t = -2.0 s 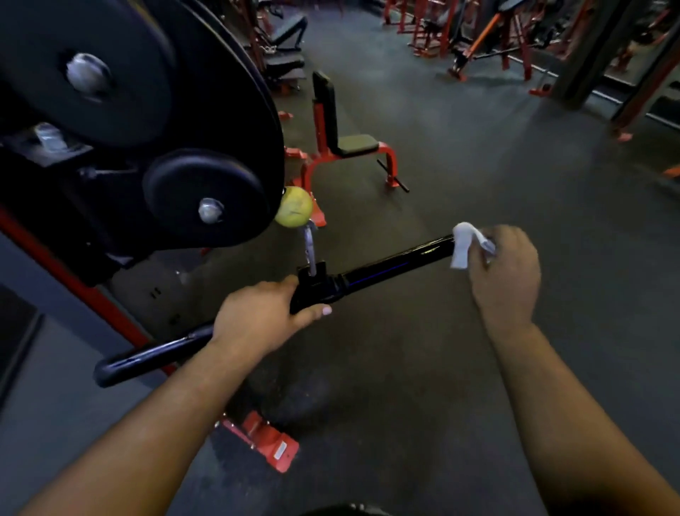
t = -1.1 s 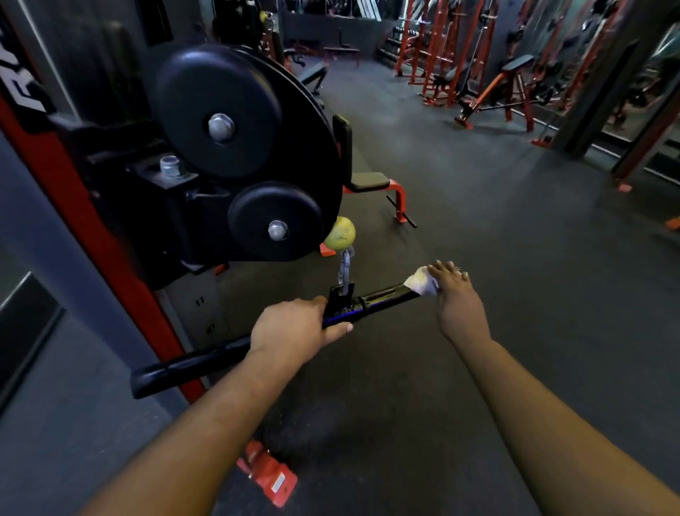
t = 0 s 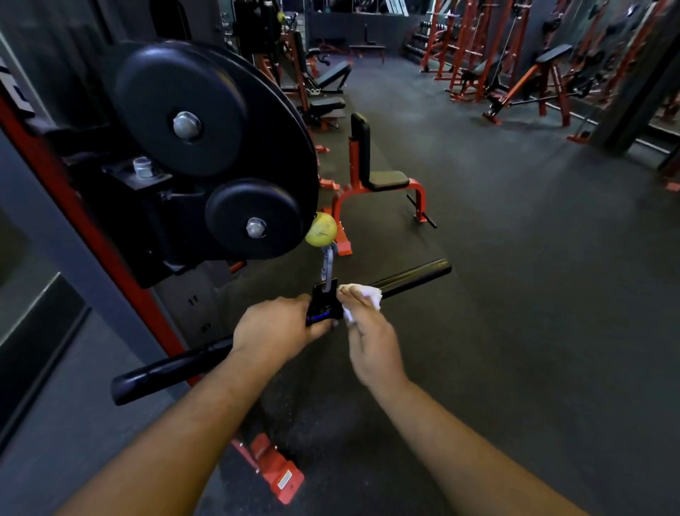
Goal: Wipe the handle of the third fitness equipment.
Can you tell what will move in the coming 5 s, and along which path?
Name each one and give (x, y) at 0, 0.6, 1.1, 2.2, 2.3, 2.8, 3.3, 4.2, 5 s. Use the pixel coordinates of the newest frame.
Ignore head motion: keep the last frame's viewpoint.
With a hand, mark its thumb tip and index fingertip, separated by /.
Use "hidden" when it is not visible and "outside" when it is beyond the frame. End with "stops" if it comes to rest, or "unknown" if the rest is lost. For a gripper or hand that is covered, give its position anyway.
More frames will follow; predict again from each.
white cleaning wipe: (362, 299) (364, 303) (364, 307) (423, 282) (400, 281) (419, 274) (429, 279) (355, 297) (368, 293)
black straight cable bar: (324, 310) (329, 315) (330, 320) (331, 319) (331, 318) (329, 316) (329, 319) (327, 317) (330, 324)
left hand: (332, 321)/(306, 303) (339, 329)/(310, 313) (337, 331)/(310, 312) (340, 331)/(308, 317) (339, 330)/(308, 315) (339, 328)/(307, 313) (340, 330)/(306, 316) (339, 331)/(308, 316) (343, 336)/(310, 322)
right hand: (355, 320)/(342, 293) (374, 317)/(355, 292) (365, 319)/(349, 299) (429, 289)/(417, 274) (412, 299)/(396, 279) (430, 290)/(419, 268) (437, 296)/(433, 264) (365, 328)/(345, 298) (393, 317)/(367, 292)

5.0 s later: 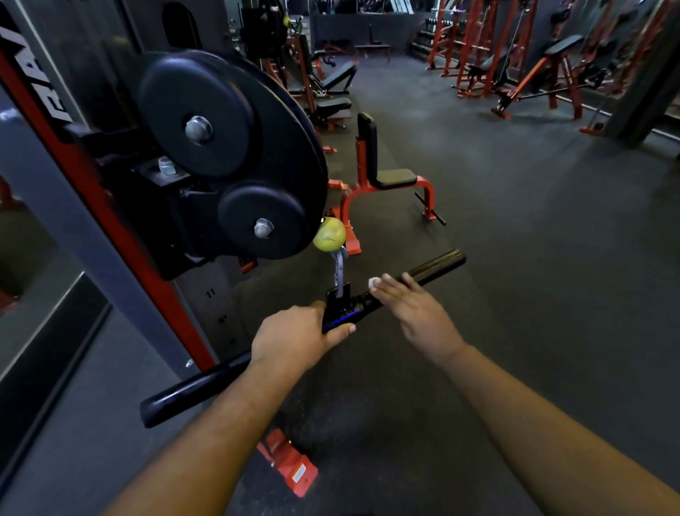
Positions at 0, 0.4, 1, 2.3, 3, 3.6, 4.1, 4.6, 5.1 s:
white cleaning wipe: (376, 284) (438, 259) (453, 280) (416, 271) (398, 281) (383, 289) (371, 288) (436, 252) (422, 257)
left hand: (352, 324)/(321, 312) (352, 324)/(321, 314) (358, 327)/(326, 316) (362, 322)/(335, 313) (352, 318)/(324, 310) (352, 323)/(322, 314) (351, 323)/(320, 314) (360, 326)/(329, 321) (358, 324)/(329, 316)
right hand: (401, 307)/(375, 283) (437, 291)/(429, 259) (467, 282)/(473, 269) (409, 282)/(420, 258) (373, 313)/(348, 289) (385, 318)/(358, 289) (390, 303)/(367, 289) (446, 286)/(445, 248) (439, 277)/(425, 253)

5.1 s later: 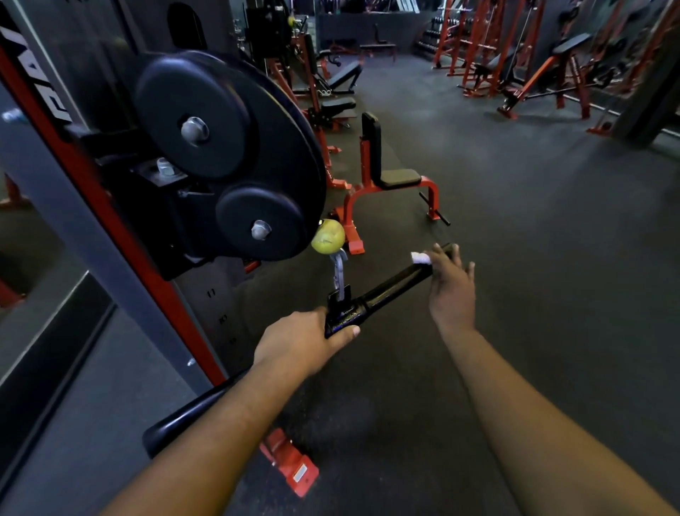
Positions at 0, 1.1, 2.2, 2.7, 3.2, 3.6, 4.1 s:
white cleaning wipe: (423, 259) (421, 254) (417, 243) (370, 306) (272, 361) (259, 396) (249, 426)
black straight cable bar: (342, 318) (344, 311) (344, 307) (344, 302) (333, 316) (344, 321) (339, 320)
left hand: (357, 326)/(328, 318) (360, 319)/(330, 313) (361, 311)/(329, 317) (328, 346)/(289, 315) (252, 425)/(232, 398) (256, 452)/(232, 438) (255, 456)/(234, 451)
right hand: (440, 278)/(427, 254) (440, 291)/(423, 253) (420, 240)/(420, 230) (377, 324)/(376, 292) (282, 396)/(262, 361) (278, 426)/(244, 403) (286, 462)/(246, 434)

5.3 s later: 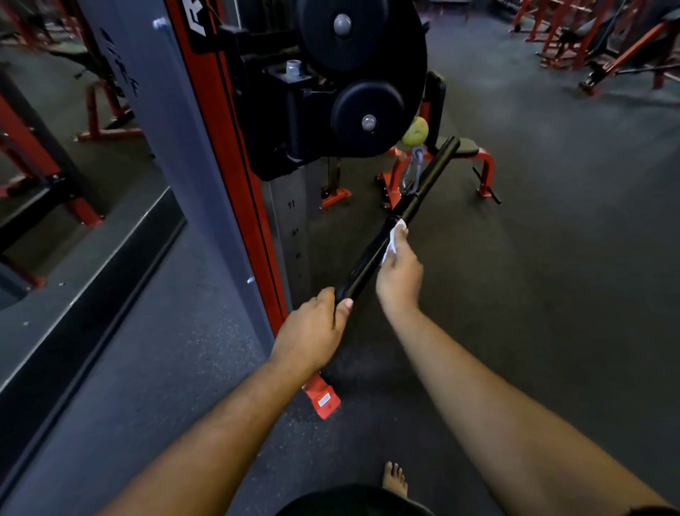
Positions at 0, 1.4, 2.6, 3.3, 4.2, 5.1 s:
white cleaning wipe: (395, 238) (371, 238) (329, 297) (355, 298) (372, 245) (375, 225)
left hand: (348, 298)/(337, 300) (338, 305)/(319, 304) (317, 279)/(339, 279) (340, 297)/(331, 269) (347, 287)/(340, 265) (335, 283)/(332, 265)
right hand: (394, 253)/(401, 226) (397, 271)/(373, 235) (345, 323)/(325, 297) (349, 303)/(349, 284) (373, 264)/(371, 239) (390, 246)/(374, 225)

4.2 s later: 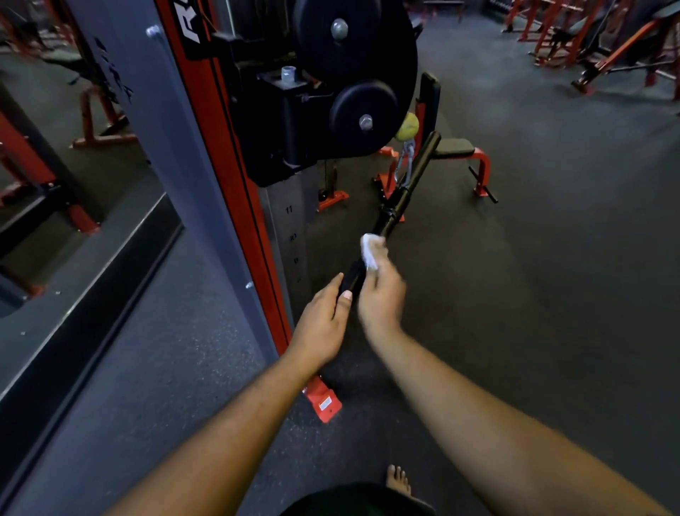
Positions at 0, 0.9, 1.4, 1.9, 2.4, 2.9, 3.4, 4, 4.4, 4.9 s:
white cleaning wipe: (371, 249) (374, 229) (387, 248) (366, 289) (362, 245) (363, 251) (367, 278) (351, 307) (433, 279) (506, 249)
black straight cable bar: (395, 205) (404, 209) (401, 211) (396, 206) (403, 208) (404, 212) (401, 209) (401, 208) (410, 207) (401, 216)
left hand: (347, 292)/(339, 270) (335, 289)/(331, 271) (344, 299)/(336, 277) (345, 290)/(337, 265) (346, 294)/(338, 275) (333, 294)/(326, 278) (339, 290)/(331, 270) (341, 290)/(334, 267) (413, 276)/(401, 235) (489, 261)/(464, 237)
right hand: (372, 269)/(370, 243) (389, 250)/(372, 229) (384, 254)/(388, 229) (363, 288)/(357, 276) (377, 261)/(358, 245) (373, 269)/(348, 253) (362, 292)/(365, 263) (355, 312)/(341, 302) (436, 269)/(427, 262) (512, 248)/(501, 248)

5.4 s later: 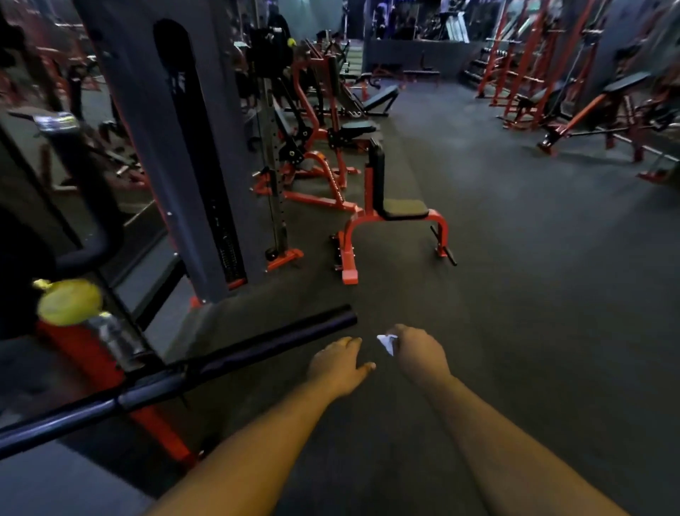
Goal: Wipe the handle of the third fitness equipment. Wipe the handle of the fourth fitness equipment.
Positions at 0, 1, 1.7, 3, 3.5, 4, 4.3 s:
white cleaning wipe: (388, 343) (328, 210) (121, 152) (96, 156) (126, 208) (73, 129) (84, 206)
left hand: (373, 363)/(358, 334) (361, 218)/(331, 201) (78, 176)/outside (37, 157)/outside (28, 176)/outside (24, 179)/outside (10, 189)/outside
right hand: (382, 336)/(394, 346) (332, 204)/(326, 207) (138, 150)/(110, 134) (137, 172)/(108, 154) (114, 187)/(96, 174) (96, 152)/(80, 121) (125, 240)/(85, 218)

